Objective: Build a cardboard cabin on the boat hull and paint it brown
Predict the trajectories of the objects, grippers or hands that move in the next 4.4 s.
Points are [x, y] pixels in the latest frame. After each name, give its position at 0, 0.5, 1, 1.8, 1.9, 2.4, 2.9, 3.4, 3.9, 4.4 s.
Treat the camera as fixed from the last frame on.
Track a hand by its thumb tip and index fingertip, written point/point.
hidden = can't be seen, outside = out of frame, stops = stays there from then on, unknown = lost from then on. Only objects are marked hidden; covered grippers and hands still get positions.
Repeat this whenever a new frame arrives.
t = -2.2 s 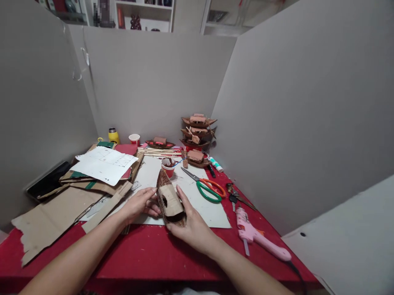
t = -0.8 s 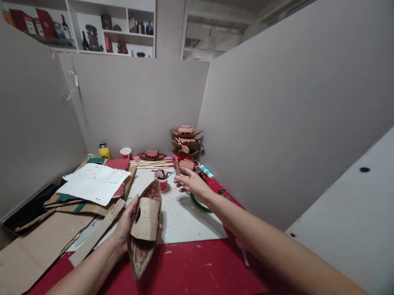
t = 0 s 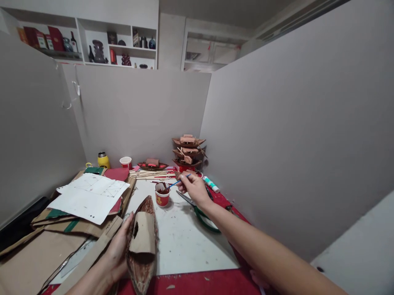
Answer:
cardboard boat with curved tan cabin: [143, 241] [144, 247] [148, 259] [149, 257] [149, 257] [149, 255] stops
thin blue paintbrush: [178, 183] [186, 188] [187, 226] [183, 247] [185, 240] [188, 249] [190, 245] [186, 262] [192, 256] [193, 252]
left hand: [139, 215]/[150, 220] [140, 216]/[153, 229] [144, 221]/[153, 220] unknown
right hand: [179, 174]/[177, 175] [194, 178]/[195, 186] [200, 218]/[197, 222] [191, 246]/[185, 244] [193, 243]/[188, 239] [194, 252]/[184, 250] [195, 249]/[184, 247] [194, 266]/[183, 268] [195, 258]/[187, 261] [198, 257]/[188, 255]

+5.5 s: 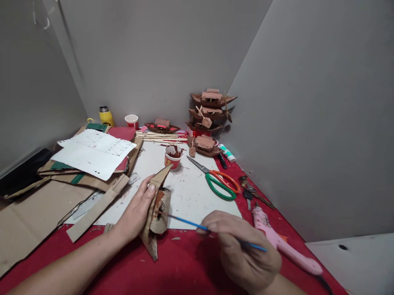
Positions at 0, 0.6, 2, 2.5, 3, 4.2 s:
cardboard boat with curved tan cabin: [157, 213] [157, 213] [158, 214] [157, 214] [148, 206] [138, 195]
thin blue paintbrush: [211, 230] [207, 231] hidden [204, 249] [225, 224] [183, 148]
left hand: [154, 183]/[158, 174] [154, 184]/[158, 175] [154, 184]/[159, 176] [153, 185]/[158, 176] [142, 175]/[154, 181] [132, 170]/[146, 178]

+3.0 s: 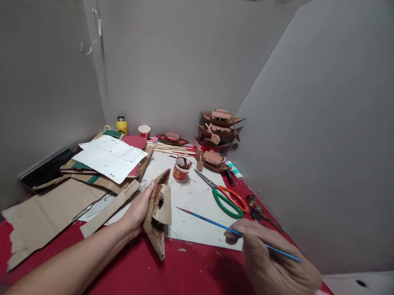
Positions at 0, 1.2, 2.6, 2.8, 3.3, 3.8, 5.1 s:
cardboard boat with curved tan cabin: [158, 211] [150, 200] [162, 217] [158, 214] [162, 221] stops
thin blue paintbrush: [237, 234] [195, 160] [212, 195] [214, 200] [215, 197] [214, 200] [213, 196]
left hand: [156, 181]/[165, 188] [147, 175]/[159, 184] [163, 186]/[170, 185] [157, 184]/[167, 183] [165, 191]/[174, 191] stops
right hand: [244, 233]/[243, 232] [186, 159]/[185, 160] [226, 190]/[218, 193] [227, 191]/[220, 195] [230, 193]/[221, 196] [232, 196]/[223, 200] [232, 194]/[222, 195]

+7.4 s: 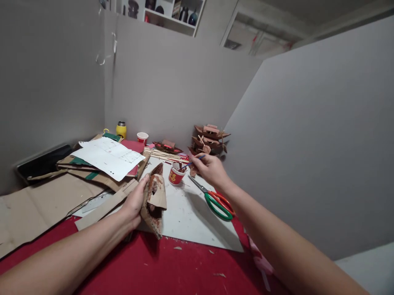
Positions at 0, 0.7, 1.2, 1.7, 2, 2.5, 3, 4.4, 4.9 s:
cardboard boat with curved tan cabin: [154, 199] [153, 196] [160, 200] [162, 207] [163, 207] hidden hidden [161, 203] [157, 199]
thin blue paintbrush: [193, 161] [199, 164] [211, 188] [201, 203] [204, 209] [205, 213] [211, 224] [216, 207] [204, 161]
left hand: [152, 175]/[161, 180] [146, 174]/[158, 181] [154, 177]/[167, 183] [161, 181]/[166, 179] [161, 180]/[166, 179] unknown
right hand: [190, 155]/[192, 162] [200, 159]/[199, 160] [223, 186]/[220, 187] [210, 199]/[208, 200] [212, 203]/[209, 205] [212, 209]/[206, 210] [211, 227]/[207, 220] [220, 212]/[214, 206] [202, 157]/[204, 163]

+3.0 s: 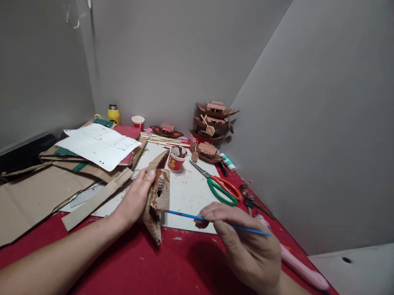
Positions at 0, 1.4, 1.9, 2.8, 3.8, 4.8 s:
cardboard boat with curved tan cabin: hidden [154, 195] [150, 191] [149, 189] [151, 191] [160, 207]
thin blue paintbrush: [212, 221] [219, 200] [205, 143] [190, 148] hidden [207, 185]
right hand: [212, 223]/[207, 218] [224, 206]/[216, 199] [202, 139]/[204, 146] [187, 147]/[186, 146] unknown

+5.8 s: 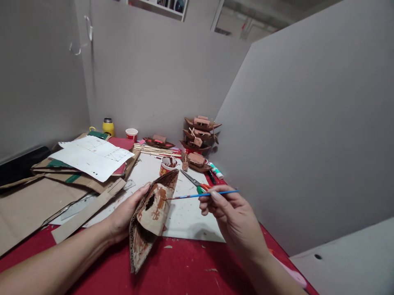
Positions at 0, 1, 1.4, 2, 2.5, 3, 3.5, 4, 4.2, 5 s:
thin blue paintbrush: [199, 195] [206, 193] [205, 194] [207, 198] [205, 200] [209, 208] [206, 211] [205, 214] [201, 223] [204, 225]
right hand: [212, 191]/[210, 191] [216, 193]/[213, 191] [216, 195]/[212, 194] [215, 198]/[212, 196] [213, 201]/[209, 199] [218, 209]/[214, 206] [214, 214]/[211, 212] [211, 215]/[208, 212] [205, 223]/[202, 220] [205, 226]/[202, 229]

